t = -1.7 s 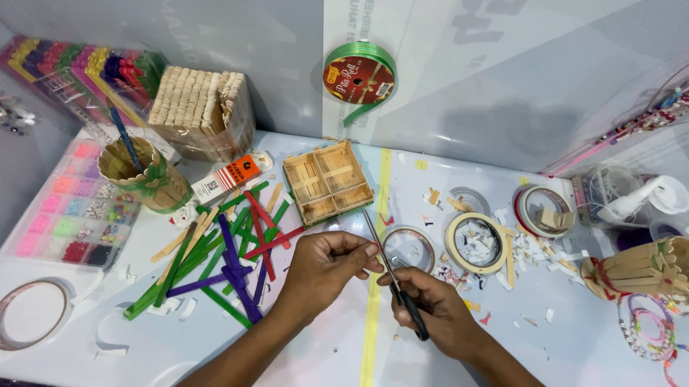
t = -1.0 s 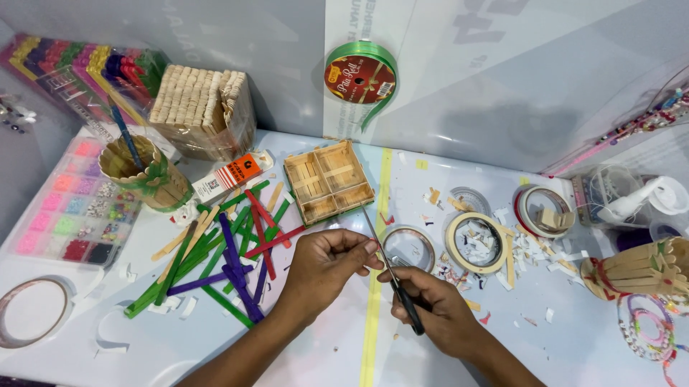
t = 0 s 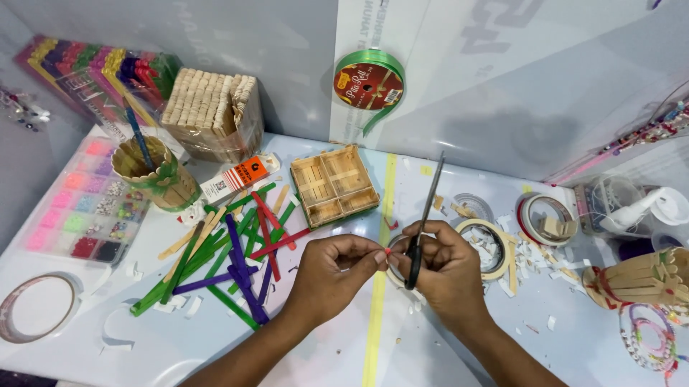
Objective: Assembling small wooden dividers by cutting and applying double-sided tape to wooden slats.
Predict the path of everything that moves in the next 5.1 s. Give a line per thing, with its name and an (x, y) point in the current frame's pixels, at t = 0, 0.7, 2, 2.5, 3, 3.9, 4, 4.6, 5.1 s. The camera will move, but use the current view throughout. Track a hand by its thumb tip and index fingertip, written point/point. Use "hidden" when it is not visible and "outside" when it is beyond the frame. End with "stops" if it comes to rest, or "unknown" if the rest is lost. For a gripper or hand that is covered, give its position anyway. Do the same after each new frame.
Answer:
black-handled scissors: (422, 228) (415, 219) (461, 225) stops
small red wooden piece: (388, 252) (358, 224) (346, 212) (347, 213) (358, 220) (377, 239) (377, 239) (371, 243) (370, 246)
thin white tape roll: (408, 261) (408, 261) (399, 255) (341, 282) (348, 283) stops
yellow utility knife: hidden hidden (391, 262) (391, 262) (413, 274) (415, 241) (415, 241) (399, 227) (391, 245)
left hand: (385, 255)/(387, 258) (353, 230)/(356, 227) (340, 216)/(344, 212) (341, 216)/(344, 212) (352, 223)/(356, 217) (374, 244)/(378, 243) (374, 245)/(377, 240) (364, 241)/(371, 240) (365, 246)/(369, 248)
right hand: (389, 259)/(404, 235) (405, 249)/(418, 212) (395, 285)/(395, 280) (367, 292)/(372, 283) (412, 283)/(421, 281) (383, 244)/(386, 247) (384, 243)/(387, 248) (407, 231)/(379, 225) (396, 245)/(385, 250)

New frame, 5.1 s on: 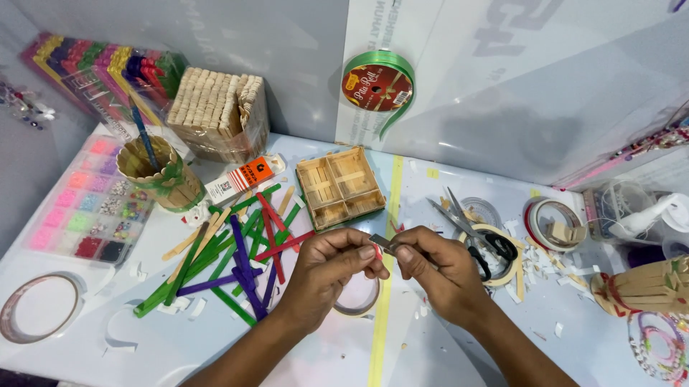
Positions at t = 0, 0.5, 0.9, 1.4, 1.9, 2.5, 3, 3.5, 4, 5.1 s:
yellow utility knife: (398, 250) (397, 251) (395, 252) (394, 253) (393, 252) (393, 255) (394, 255) (394, 256) (393, 255) (419, 254)
right hand: (404, 252)/(392, 256) (401, 254)/(390, 256) (398, 256)/(388, 257) (397, 257)/(386, 259) (398, 258)/(387, 260) (397, 261)/(389, 264) (398, 261)/(388, 265) (397, 261)/(389, 267) (397, 260)/(387, 262) (389, 258)/(399, 271)

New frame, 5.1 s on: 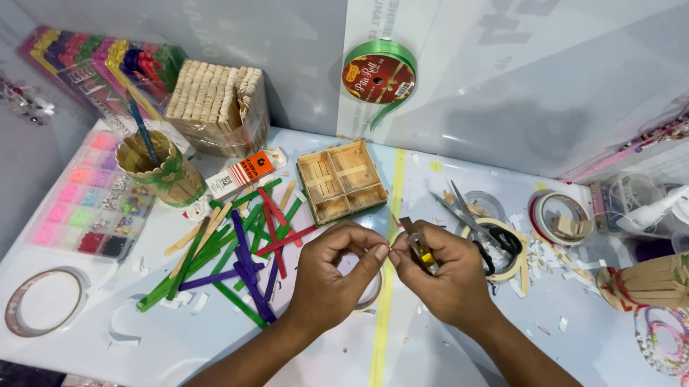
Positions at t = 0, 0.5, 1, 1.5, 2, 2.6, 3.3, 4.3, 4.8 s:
yellow utility knife: (421, 248) (417, 254) (425, 245) (411, 250) (408, 263) (407, 264) (406, 263) (408, 256) (407, 256)
left hand: (386, 249)/(386, 247) (383, 250)/(384, 255) (383, 248)/(386, 247) (377, 251)/(384, 256) (380, 259)/(387, 263) stops
right hand: (391, 253)/(401, 265) (388, 255)/(397, 268) (391, 251)/(399, 257) (412, 262)/(396, 225) (407, 272)/(395, 233) (406, 271)/(395, 232) (406, 269)/(394, 230) (418, 257)/(412, 253) (414, 257)/(410, 254)

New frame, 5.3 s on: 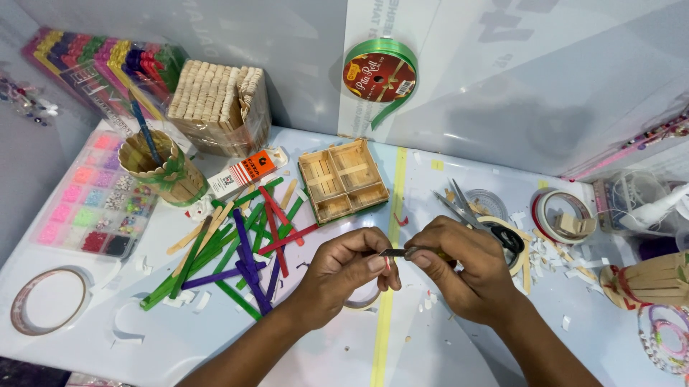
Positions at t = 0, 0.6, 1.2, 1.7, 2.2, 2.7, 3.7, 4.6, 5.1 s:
left hand: (384, 260)/(390, 266) (383, 263)/(388, 269) (383, 264)/(389, 268) (385, 261)/(388, 267) (385, 262)/(390, 266) (385, 261)/(389, 264) (383, 256)/(387, 257) (381, 251)/(383, 252) (380, 248)/(383, 251)

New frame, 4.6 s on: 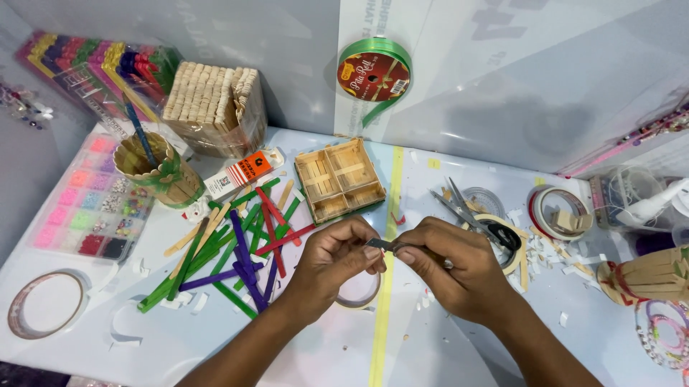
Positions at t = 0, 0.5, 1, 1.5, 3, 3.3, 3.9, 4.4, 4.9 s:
small red wooden piece: (383, 252) (381, 250) (384, 257) (386, 247) (385, 246) (374, 237) (383, 249) stops
yellow utility knife: (398, 247) (396, 246) (399, 252) (437, 254) (428, 258) (422, 247) (404, 256) stops
left hand: (376, 250)/(379, 251) (376, 247)/(378, 250) (375, 252)/(380, 255) (380, 247)/(383, 248) (381, 249)/(378, 248) (371, 236)/(372, 243) (378, 251)/(383, 255) stops
right hand: (402, 253)/(395, 248) (398, 251)/(395, 249) (400, 255)/(396, 260) (402, 253)/(399, 238) (398, 249)/(401, 256) (393, 252)/(390, 225) (406, 261)/(394, 243) stops

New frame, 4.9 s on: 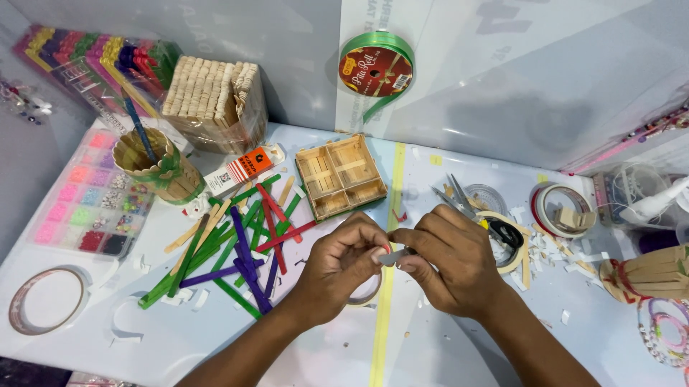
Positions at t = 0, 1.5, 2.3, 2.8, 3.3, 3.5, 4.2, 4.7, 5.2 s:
right hand: (405, 260)/(392, 239) (406, 260)/(392, 238) (416, 243)/(410, 247) (407, 244)/(406, 250) (404, 248)/(403, 255) (405, 251)/(400, 260) (405, 248)/(404, 255) (402, 249)/(403, 253) (403, 253)/(400, 255)

